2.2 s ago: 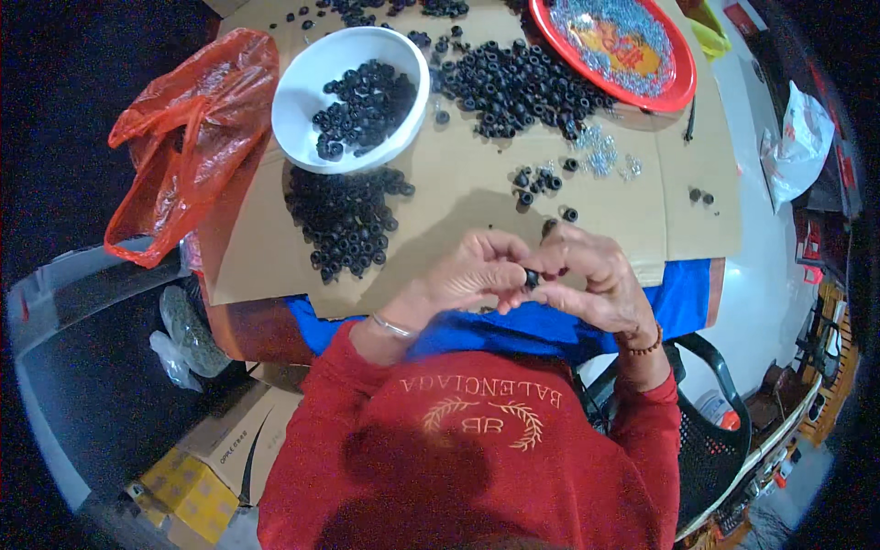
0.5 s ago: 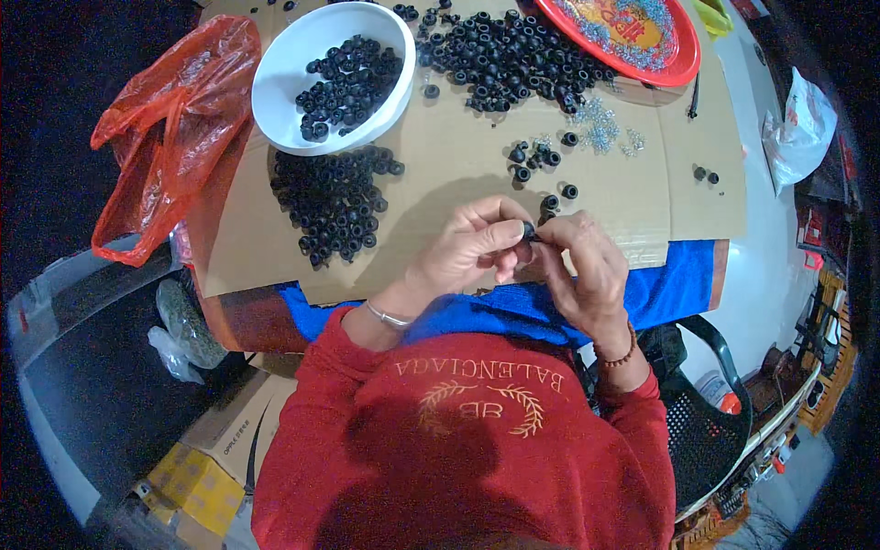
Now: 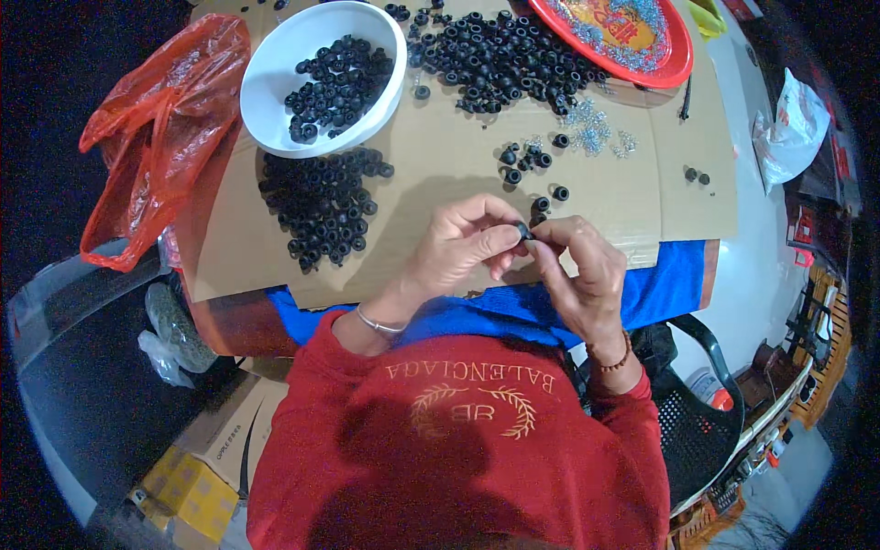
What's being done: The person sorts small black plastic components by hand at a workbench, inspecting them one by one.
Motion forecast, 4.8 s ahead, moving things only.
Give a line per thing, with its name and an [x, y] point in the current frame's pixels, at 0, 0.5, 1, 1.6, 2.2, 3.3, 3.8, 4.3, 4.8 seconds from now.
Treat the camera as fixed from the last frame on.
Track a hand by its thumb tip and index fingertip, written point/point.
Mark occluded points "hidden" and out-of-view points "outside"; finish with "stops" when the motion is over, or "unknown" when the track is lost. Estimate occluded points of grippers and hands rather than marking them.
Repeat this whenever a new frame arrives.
round black plastic cap: [521, 231] [521, 236] [520, 240] [519, 236] [522, 240] [525, 273] [528, 247] [527, 236] [517, 240]
left hand: [509, 233]/[516, 226] [511, 237]/[519, 231] [509, 240]/[519, 234] [505, 233]/[519, 231] [510, 240]/[517, 235] [517, 265]/[520, 271] [516, 239]/[528, 251] [511, 239]/[524, 233] [506, 238]/[515, 232]
right hand: [537, 247]/[542, 238] [540, 250]/[547, 246] [537, 252]/[543, 248] [545, 256]/[549, 250] [537, 255]/[543, 249] [527, 294]/[530, 268] [532, 269]/[527, 246] [532, 254]/[537, 239] [533, 252]/[539, 246]

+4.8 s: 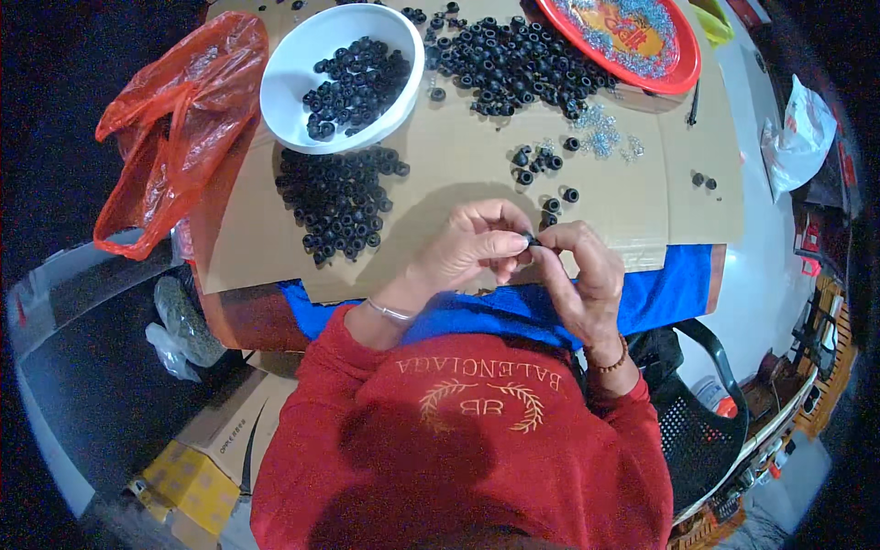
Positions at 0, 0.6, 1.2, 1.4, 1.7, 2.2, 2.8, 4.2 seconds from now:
round black plastic cap: [528, 239] [529, 237] [528, 243] [529, 244] [528, 245] [536, 271] [546, 253] hidden
left hand: [517, 237]/[526, 232] [515, 233]/[527, 232] [512, 243]/[521, 237] [515, 246]/[522, 239] [519, 248]/[522, 243] [527, 265]/[531, 261] [535, 249]/[541, 262] [508, 204]/[506, 194]
right hand: [543, 252]/[549, 246] [554, 251]/[554, 243] [544, 261]/[548, 250] [543, 262]/[548, 253] [541, 263]/[547, 258] [541, 291]/[546, 266] [542, 271]/[544, 255] [593, 186]/[592, 175]

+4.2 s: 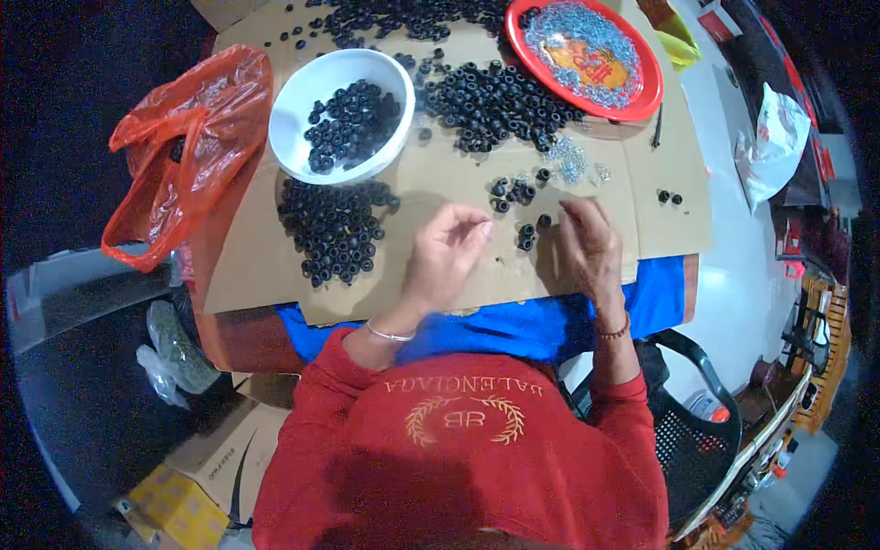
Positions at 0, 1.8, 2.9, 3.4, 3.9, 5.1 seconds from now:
round black plastic cap: [502, 206] [474, 213] [501, 248] [515, 280] [500, 269] hidden
left hand: [487, 231]/[485, 222] [467, 221]/[474, 201] [487, 251]/[500, 234] [503, 282]/[512, 273] [488, 268]/[498, 257] [484, 257]/[493, 245]
right hand: [564, 211]/[563, 201] [546, 232]/[545, 224] [514, 256]/[520, 255] [513, 297]/[532, 285] [519, 260]/[528, 251] [531, 221]/[535, 213]

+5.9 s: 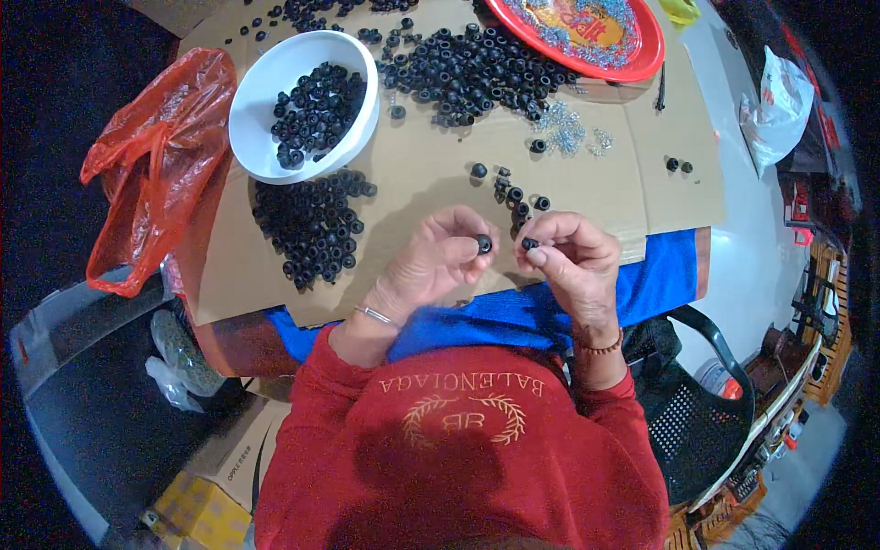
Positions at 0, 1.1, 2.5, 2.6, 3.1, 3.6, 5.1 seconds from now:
round black plastic cap: [483, 243] [486, 247] [498, 249] [498, 254] [508, 292] [503, 256] hidden
small black plastic plug: [529, 245] [523, 251] [505, 259] [504, 259] [515, 291] hidden hidden
left hand: [472, 245]/[477, 227] [470, 247]/[479, 230] [483, 246]/[491, 235] [484, 249]/[491, 234] [501, 287]/[505, 284] [486, 254]/[495, 264] [492, 231]/[510, 245]
right hand: [532, 253]/[533, 240] [525, 268]/[530, 251] [511, 263]/[511, 246] [510, 271]/[512, 247] [509, 307]/[514, 280] [502, 275]/[511, 255] [475, 176]/[464, 161]

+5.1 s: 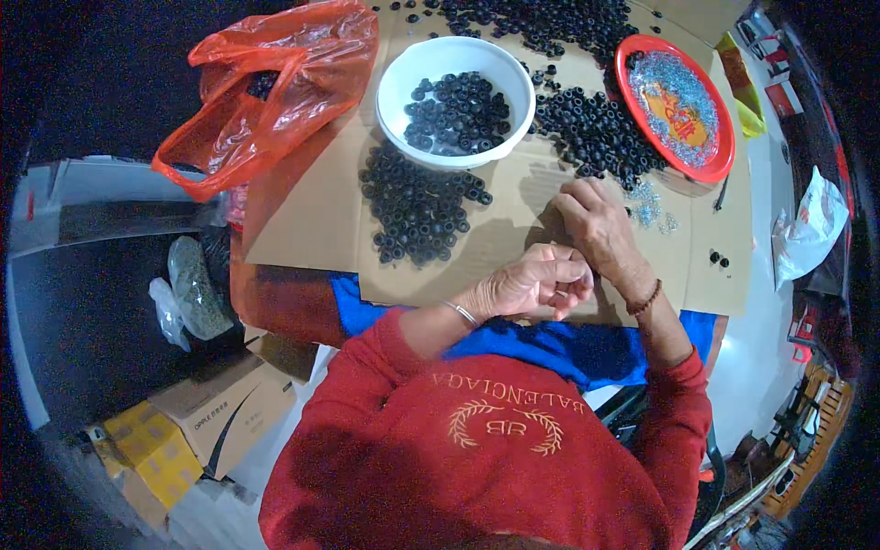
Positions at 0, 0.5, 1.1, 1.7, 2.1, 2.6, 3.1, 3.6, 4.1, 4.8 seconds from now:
round black plastic cap: hidden hidden [580, 219] [580, 219] [579, 219] [577, 219] [568, 232] [564, 251] [567, 266] [572, 280]
left hand: [579, 268]/[585, 285] [554, 230]/[550, 223] [548, 225]/[544, 214] [564, 222]/[564, 210] [574, 216]/[568, 203] [569, 228]/[569, 211] [557, 236]/[563, 217] [548, 254]/[559, 237] [552, 265]/[567, 251] [558, 273]/[566, 264]
right hand: [565, 220]/[562, 204] [584, 214]/[585, 207] [637, 269]/[642, 267] [627, 272]/[631, 272] [625, 276]/[631, 275] [624, 276]/[631, 275] [625, 276]/[630, 274] [618, 287]/[622, 285] [585, 296]/[590, 291] [578, 295]/[586, 295]

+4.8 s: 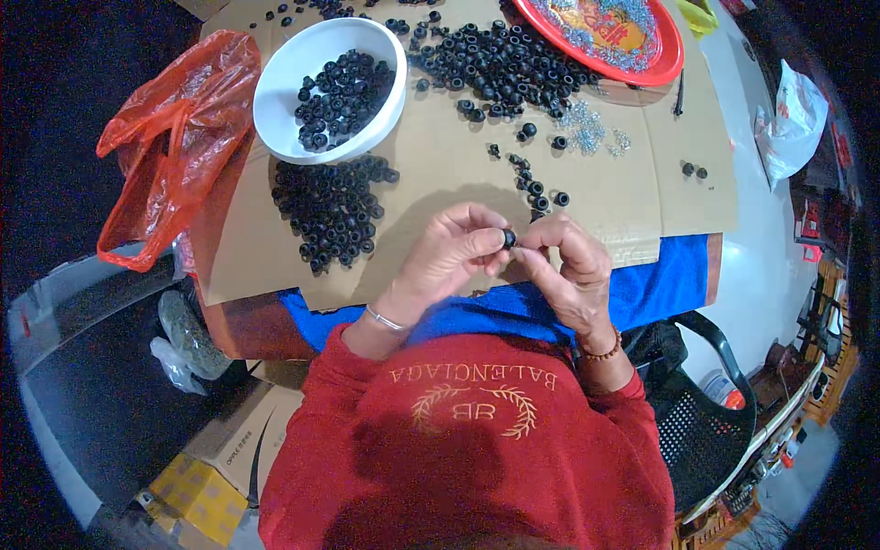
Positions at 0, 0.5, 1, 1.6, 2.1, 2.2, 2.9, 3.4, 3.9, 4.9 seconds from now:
round black plastic cap: [507, 238] [512, 264] [500, 252] [493, 236] [494, 232] [495, 233] [497, 238] [500, 241] [503, 244] [492, 237]
small metal spring: hidden hidden hidden hidden hidden hidden [552, 249] [534, 250] [514, 251] hidden
left hand: [491, 234]/[498, 222] [500, 263]/[506, 254] [489, 253]/[495, 239] [480, 237]/[487, 222] [479, 231]/[488, 215] [479, 231]/[488, 214] [483, 238]/[492, 223] [485, 240]/[492, 225] [487, 243]/[496, 228] [479, 242]/[488, 225]
right hand: [521, 252]/[529, 251] [514, 273]/[530, 267] [586, 167]/[586, 156] [571, 182]/[570, 172] [574, 188]/[571, 177] [577, 187]/[574, 175] [554, 255]/[553, 243] [542, 255]/[542, 248] [524, 259]/[535, 255] [579, 183]/[579, 171]

